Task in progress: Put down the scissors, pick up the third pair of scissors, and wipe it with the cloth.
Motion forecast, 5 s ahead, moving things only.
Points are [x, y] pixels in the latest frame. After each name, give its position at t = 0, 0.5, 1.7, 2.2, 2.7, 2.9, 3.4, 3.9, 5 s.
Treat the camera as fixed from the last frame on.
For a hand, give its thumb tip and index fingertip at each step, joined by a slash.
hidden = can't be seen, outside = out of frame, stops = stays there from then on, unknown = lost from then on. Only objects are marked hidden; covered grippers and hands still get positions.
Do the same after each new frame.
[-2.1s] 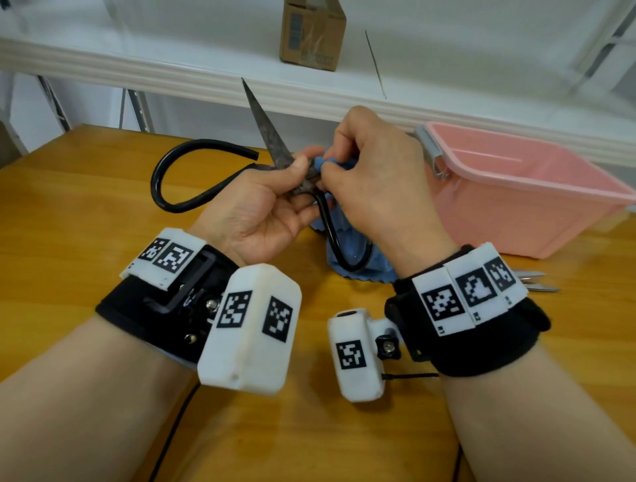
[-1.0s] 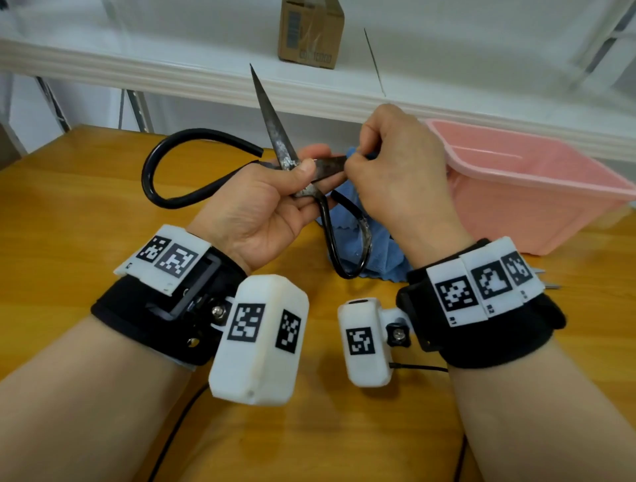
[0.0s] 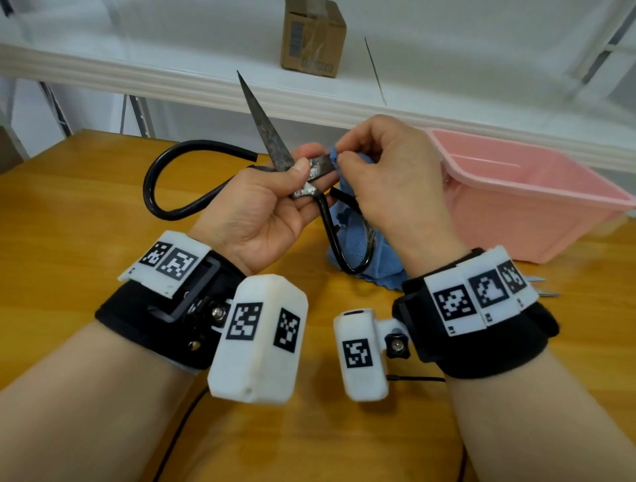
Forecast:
large scissors with black loop handles: [296, 179] [298, 179] [297, 182] [287, 172] [282, 166] [294, 174] [293, 177] [269, 166] [269, 166]
blue cloth: [362, 229] [360, 227] [367, 231] [374, 220] [345, 213] [336, 211] [348, 209] [361, 204] [350, 227]
left hand: [310, 169]/[327, 153] [312, 170]/[329, 154] [313, 176]/[329, 160] [311, 183]/[323, 153] [302, 169]/[317, 140] [316, 180]/[332, 149] [313, 185]/[334, 157] [289, 174]/[308, 146] [289, 175]/[304, 143]
right hand: [348, 151]/[338, 142] [359, 152]/[363, 140] [370, 155]/[366, 148] [369, 146]/[364, 130] [354, 145]/[372, 137] [347, 161]/[386, 149] [373, 167]/[412, 148] [377, 154]/[393, 126] [327, 143]/[322, 141]

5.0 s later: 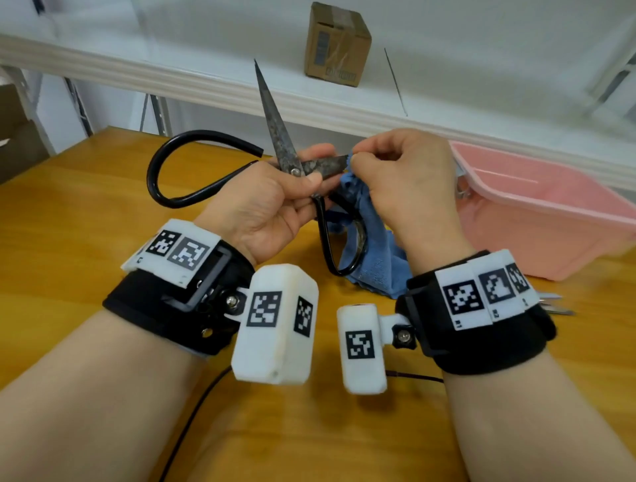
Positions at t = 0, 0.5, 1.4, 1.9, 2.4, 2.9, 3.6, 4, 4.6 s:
large scissors with black loop handles: [298, 173] [301, 178] [305, 184] [295, 184] [303, 198] [303, 197] [312, 201] stops
blue cloth: [373, 237] [376, 234] [373, 222] [379, 214] [400, 200] [374, 251] [369, 256] stops
left hand: [317, 183]/[333, 152] [320, 190]/[338, 161] [326, 197]/[345, 166] [317, 194]/[335, 171] [318, 212]/[322, 201] [315, 217]/[319, 206] [315, 221]/[330, 204] stops
right hand: [356, 153]/[351, 151] [381, 154]/[373, 152] [367, 175]/[404, 163] [395, 170]/[431, 159] [403, 135]/[423, 109] [319, 201]/[327, 182] [329, 184]/[325, 184] [326, 189]/[324, 190] [326, 182]/[322, 181]

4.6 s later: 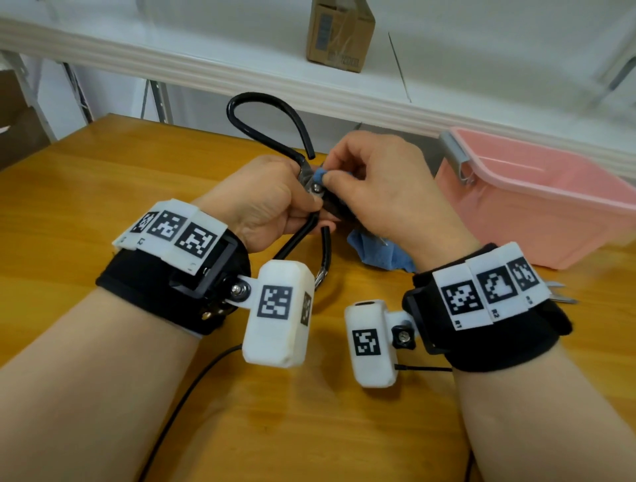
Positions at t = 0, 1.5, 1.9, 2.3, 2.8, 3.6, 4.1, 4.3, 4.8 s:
large scissors with black loop handles: [314, 188] [313, 177] [317, 185] [319, 188] [324, 193] [326, 196] [331, 197] [323, 196] [313, 181]
blue cloth: [374, 245] [378, 226] [368, 244] [371, 245] [383, 234] [373, 249] [374, 238] [373, 246] [375, 200]
left hand: [316, 208]/[334, 191] [314, 195]/[338, 180] [321, 203]/[334, 186] [322, 205]/[336, 189] [325, 212]/[345, 194] [328, 216]/[343, 192] [330, 218]/[351, 189] [325, 217]/[343, 189] [318, 196]/[341, 176]
right hand: [328, 167]/[324, 166] [349, 155]/[342, 145] [338, 171]/[335, 153] [347, 172]/[349, 163] [364, 164]/[364, 156] [343, 167]/[349, 161] [366, 155]/[369, 150] [353, 166]/[356, 163] [382, 137]/[377, 116]

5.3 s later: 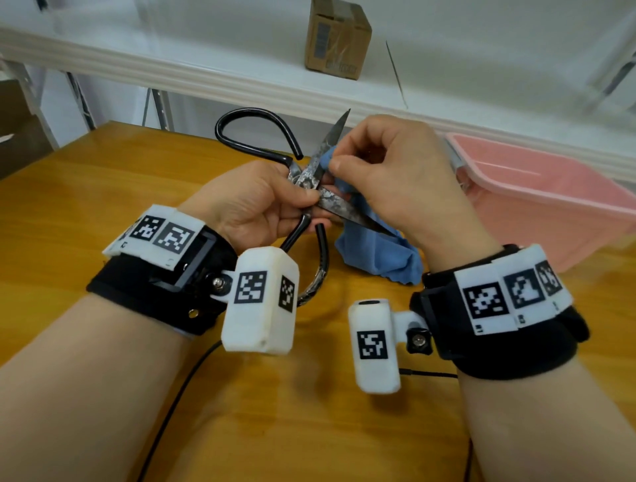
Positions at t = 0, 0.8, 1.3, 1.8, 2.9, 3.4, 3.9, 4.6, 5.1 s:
large scissors with black loop handles: [307, 185] [313, 193] [313, 195] [297, 188] [302, 190] [306, 192] [304, 185] [321, 199] [318, 194]
blue cloth: [373, 237] [365, 245] [364, 250] [368, 202] [361, 226] [354, 238] [355, 240] [367, 236] [370, 227]
left hand: [316, 199]/[335, 185] [319, 215]/[330, 198] [317, 215]/[330, 196] [301, 178]/[327, 171] [308, 187]/[330, 178] [320, 197]/[334, 185] [312, 188]/[321, 178] [327, 207]/[333, 185] [328, 201]/[335, 184]
right hand: [330, 159]/[333, 154] [338, 166]/[325, 159] [335, 168]/[321, 162] [384, 148]/[386, 127] [329, 172]/[341, 141] [321, 182]/[315, 153] [319, 167]/[316, 160] [344, 155]/[342, 156] [339, 156]/[339, 155]

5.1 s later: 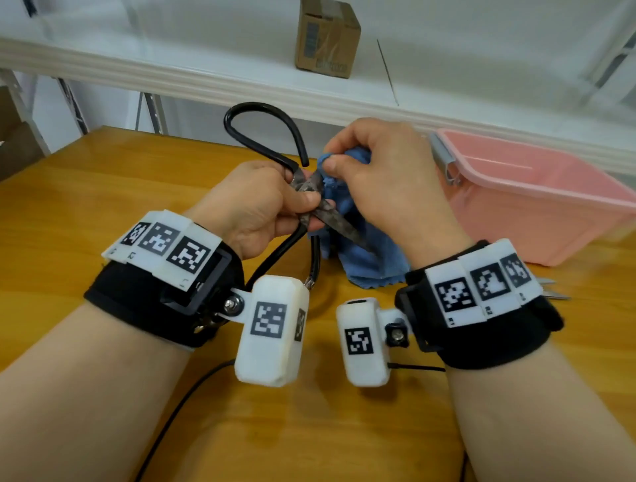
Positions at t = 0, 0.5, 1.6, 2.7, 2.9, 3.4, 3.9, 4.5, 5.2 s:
large scissors with black loop handles: [308, 194] [302, 183] [303, 198] [307, 204] [306, 206] [297, 197] [298, 199] [313, 208] [296, 198]
blue cloth: [361, 225] [369, 219] [358, 235] [355, 231] [354, 235] [373, 205] [356, 212] [365, 215] [363, 211]
left hand: [318, 201]/[325, 183] [309, 187]/[312, 171] [317, 203]/[324, 183] [316, 211]/[324, 192] [315, 210]/[323, 191] [306, 201]/[317, 181] [306, 202]/[316, 193] [322, 217]/[333, 197] [304, 202]/[314, 191]
right hand: [328, 155]/[327, 153] [338, 145]/[342, 136] [320, 167]/[324, 165] [333, 154]/[332, 155] [328, 158]/[329, 157] [371, 135]/[378, 127] [329, 156]/[344, 147] [351, 161]/[384, 152] [357, 153]/[369, 132]

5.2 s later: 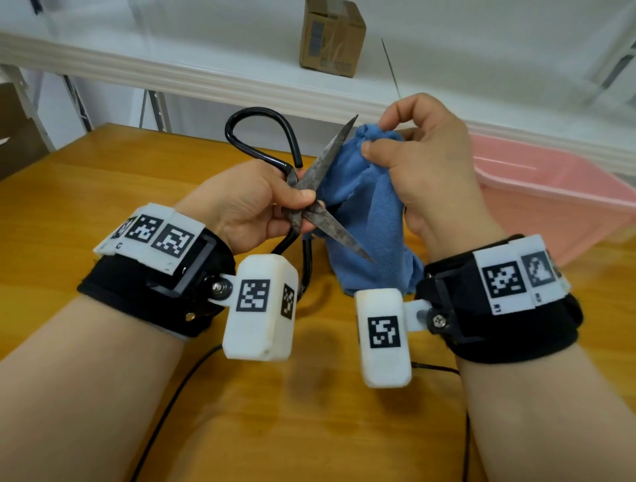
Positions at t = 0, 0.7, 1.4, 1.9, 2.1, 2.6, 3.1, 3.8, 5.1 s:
large scissors with black loop handles: [301, 196] [316, 202] [316, 201] [309, 198] [309, 199] [315, 203] [304, 201] [314, 208] [314, 201]
blue cloth: [368, 209] [363, 219] [364, 219] [364, 206] [358, 209] [363, 214] [364, 205] [350, 214] [352, 208]
left hand: [309, 199]/[319, 188] [325, 211]/[334, 190] [328, 206]/[334, 186] [320, 203]/[326, 182] [321, 206]/[326, 185] [325, 211]/[333, 192] [314, 206]/[326, 188] [323, 216]/[331, 196] [327, 209]/[334, 188]
right hand: [363, 151]/[376, 129] [351, 170]/[379, 152] [349, 151]/[374, 123] [373, 128]/[388, 108] [350, 144]/[373, 113] [362, 145]/[370, 125] [383, 130]/[391, 130] [356, 155]/[378, 130] [358, 136]/[368, 125]

